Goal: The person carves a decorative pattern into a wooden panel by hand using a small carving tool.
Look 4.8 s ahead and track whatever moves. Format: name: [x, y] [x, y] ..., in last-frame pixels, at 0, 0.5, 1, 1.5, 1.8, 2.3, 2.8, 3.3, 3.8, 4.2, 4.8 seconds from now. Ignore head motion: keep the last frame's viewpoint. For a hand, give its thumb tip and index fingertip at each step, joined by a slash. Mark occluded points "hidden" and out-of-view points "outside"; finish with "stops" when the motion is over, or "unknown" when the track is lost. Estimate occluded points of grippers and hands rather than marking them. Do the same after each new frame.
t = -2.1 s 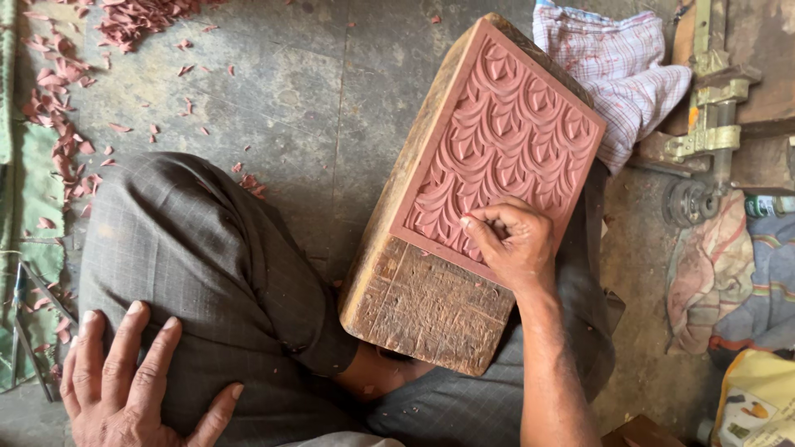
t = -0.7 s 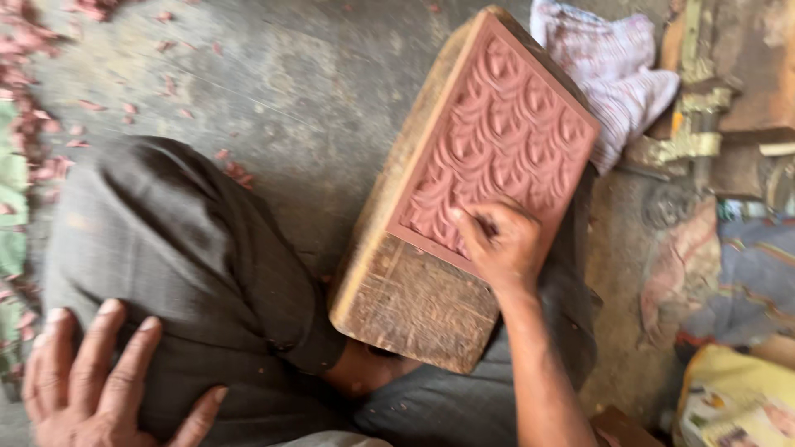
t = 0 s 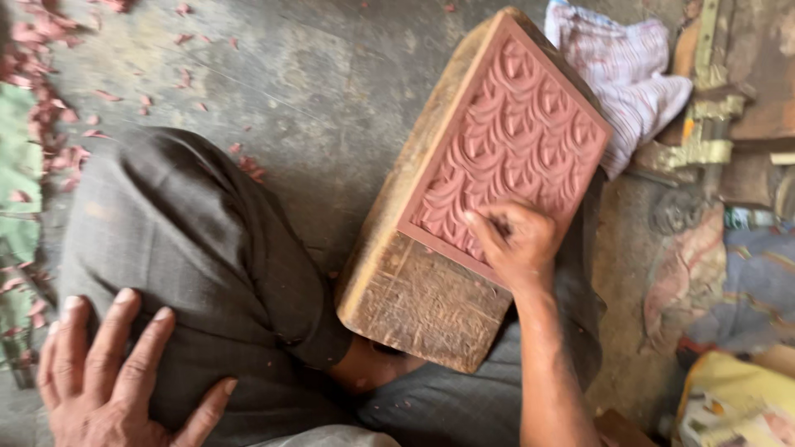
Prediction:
small reddish piece of sandpaper: [467, 212] [464, 208] [482, 213] [461, 195] [501, 209] [486, 215] [471, 199] [465, 194] [469, 200] [465, 190] [468, 180]
right hand: [461, 205]/[467, 205] [463, 203]/[471, 205] [486, 215]/[488, 215] [469, 207]/[475, 206] [501, 211]/[503, 212] [493, 216]/[496, 215] [475, 199]/[479, 201] [470, 200]/[474, 197] [467, 193]/[472, 190] [466, 199]/[470, 195] [467, 191]/[472, 188]

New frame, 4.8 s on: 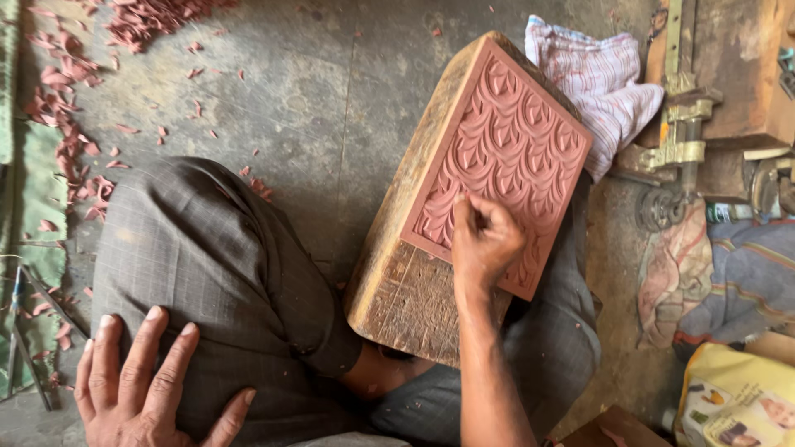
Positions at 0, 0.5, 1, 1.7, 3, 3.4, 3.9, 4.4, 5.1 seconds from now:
small reddish piece of sandpaper: [465, 192] [466, 205] [468, 198] [468, 200] [469, 195] [521, 216] [469, 207] [476, 220] [464, 198]
right hand: [464, 202]/[468, 199] [466, 202]/[471, 198] [468, 203]/[472, 197] [468, 202]/[474, 196] [469, 197]/[475, 195] [523, 219]/[532, 213] [472, 215]/[477, 211] [469, 210]/[474, 208] [468, 210]/[473, 209]

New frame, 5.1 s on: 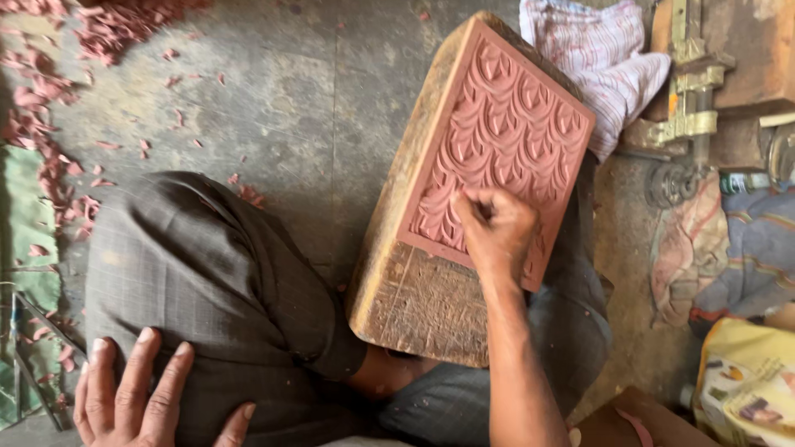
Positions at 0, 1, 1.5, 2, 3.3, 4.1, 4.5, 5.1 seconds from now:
small reddish piece of sandpaper: [458, 190] [461, 203] [506, 208] [464, 210] [491, 218] [453, 204] [463, 222] [489, 262]
left hand: [245, 404]/[188, 354] [248, 401]/[189, 350] [249, 400]/[190, 351] [247, 401]/[188, 353] [246, 401]/[186, 352] [245, 397]/[184, 355] [248, 399]/[186, 357] [310, 375]/[251, 336]
right hand: [463, 203]/[469, 201] [463, 204]/[468, 203] [502, 217]/[505, 212] [471, 217]/[476, 214] [490, 218]/[491, 216] [464, 214]/[472, 214] [467, 220]/[473, 218] [491, 269]/[496, 266]

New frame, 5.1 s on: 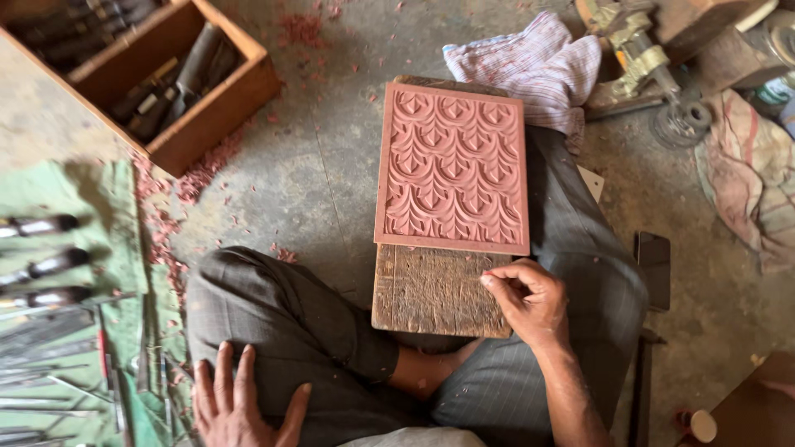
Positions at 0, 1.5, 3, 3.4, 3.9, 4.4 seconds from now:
small reddish piece of sandpaper: [486, 272] hidden [456, 199] [454, 191] [460, 194] [461, 197]
left hand: [307, 387]/[247, 348] [476, 335]/[467, 307] [352, 329]/[364, 246] [434, 315]/[388, 203] stops
right hand: [488, 279]/[492, 276] [606, 324]/[610, 321] [463, 202]/[466, 200] [462, 195]/[465, 195] [461, 196]/[465, 197] [457, 189]/[462, 195]

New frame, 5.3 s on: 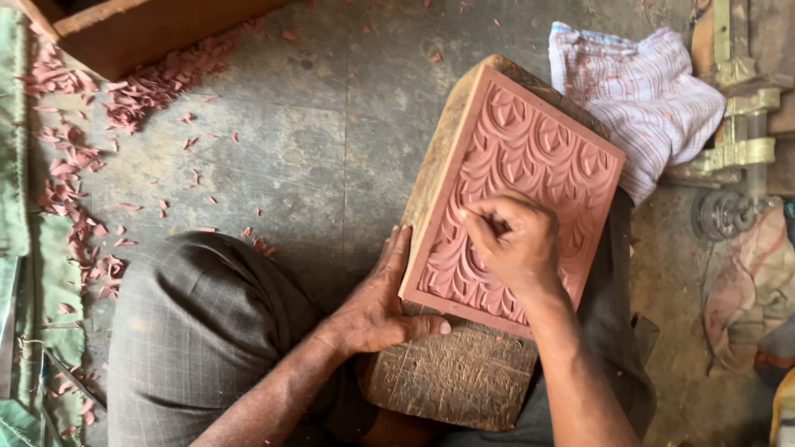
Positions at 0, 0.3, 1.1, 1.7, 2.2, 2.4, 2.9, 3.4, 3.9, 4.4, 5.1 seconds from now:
small reddish piece of sandpaper: [463, 209] [461, 208] [453, 191] [455, 184] [461, 176] [460, 190] [461, 181] [454, 187] [449, 196] [456, 210] [488, 201]
right hand: [457, 203]/[462, 204] [455, 199]/[460, 198] [460, 202]/[462, 201] [460, 198]/[463, 194] [466, 190]/[469, 183] [464, 181]/[466, 173] [464, 182]/[466, 177] [457, 198]/[459, 194] [456, 204]/[458, 203] [451, 201]/[454, 198] [488, 212]/[492, 209]

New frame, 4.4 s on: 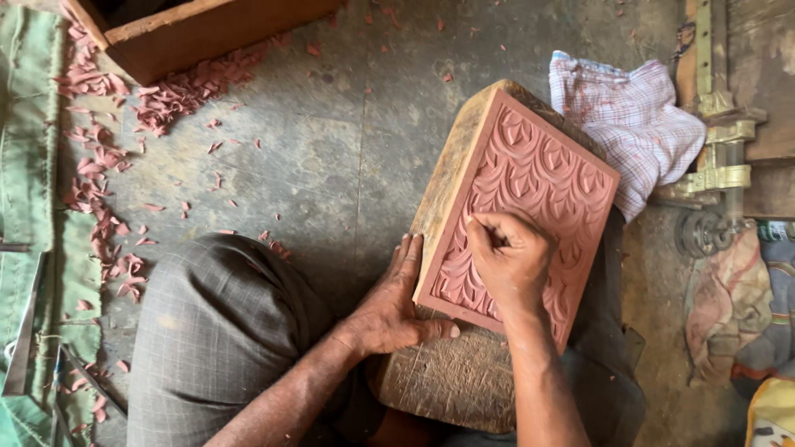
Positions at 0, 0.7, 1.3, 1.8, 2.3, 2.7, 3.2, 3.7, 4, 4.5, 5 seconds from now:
small reddish piece of sandpaper: [471, 215] [502, 208] [461, 202] [473, 216] [464, 198] [476, 216] [465, 210] [478, 218] [479, 219] [469, 212] [483, 218]
right hand: [467, 207]/[470, 203] [502, 218]/[506, 215] [473, 210]/[474, 209] [469, 209]/[473, 212] [474, 209]/[477, 209] [473, 209]/[477, 213] [473, 216]/[476, 215] [475, 213]/[478, 213] [476, 215]/[481, 214] [479, 220]/[484, 217] [487, 221]/[488, 217]

